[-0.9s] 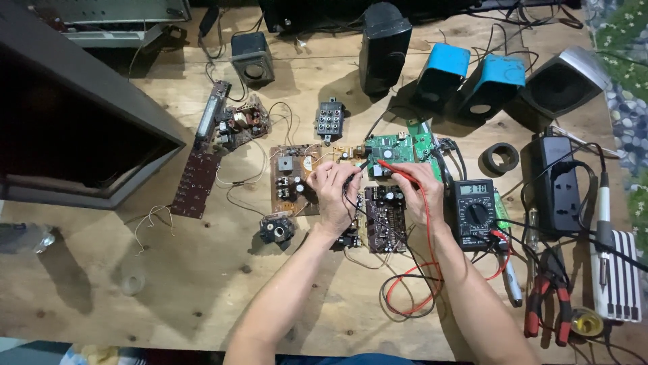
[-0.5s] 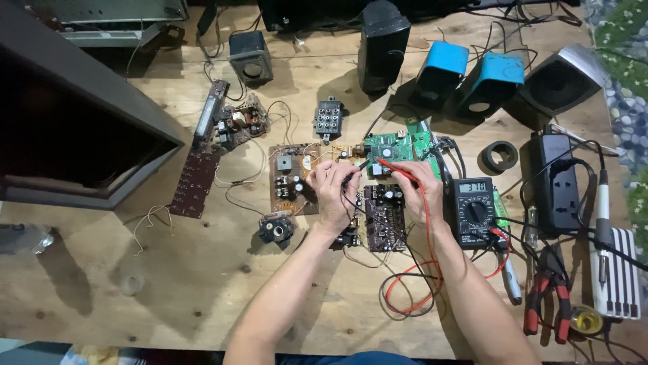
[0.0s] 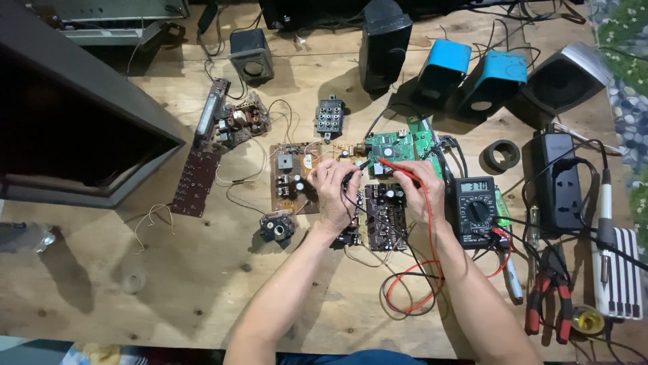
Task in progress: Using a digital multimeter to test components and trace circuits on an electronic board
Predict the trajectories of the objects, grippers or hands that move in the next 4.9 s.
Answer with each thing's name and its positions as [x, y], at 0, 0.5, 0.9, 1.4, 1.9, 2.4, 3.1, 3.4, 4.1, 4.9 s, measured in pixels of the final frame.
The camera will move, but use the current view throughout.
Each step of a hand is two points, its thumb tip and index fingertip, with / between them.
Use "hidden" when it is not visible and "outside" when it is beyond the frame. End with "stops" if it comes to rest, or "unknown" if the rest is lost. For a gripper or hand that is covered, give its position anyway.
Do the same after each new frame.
red multimeter probe: [398, 168] [397, 169] [398, 168] [406, 169] [405, 170] [398, 168] [418, 201] [413, 223] [398, 227] [394, 227]
black multimeter probe: [354, 171] [354, 172] [354, 172] [350, 177] [350, 176] [353, 173] [347, 202] [347, 229] [354, 224] [352, 225]
left hand: [360, 170]/[358, 170] [360, 171]/[358, 171] [359, 171]/[358, 171] [355, 171]/[352, 176] [354, 170]/[351, 175] [360, 171]/[357, 171] [354, 202]/[350, 203] [352, 230]/[349, 230] [358, 226]/[356, 224] [358, 225]/[356, 225]
right hand: [396, 173]/[395, 165] [396, 173]/[394, 166] [397, 173]/[394, 165] [412, 164]/[408, 168] [409, 166]/[407, 168] [397, 173]/[394, 165] [425, 194]/[420, 197] [422, 219]/[412, 220] [394, 226]/[392, 222] [391, 227]/[388, 223]

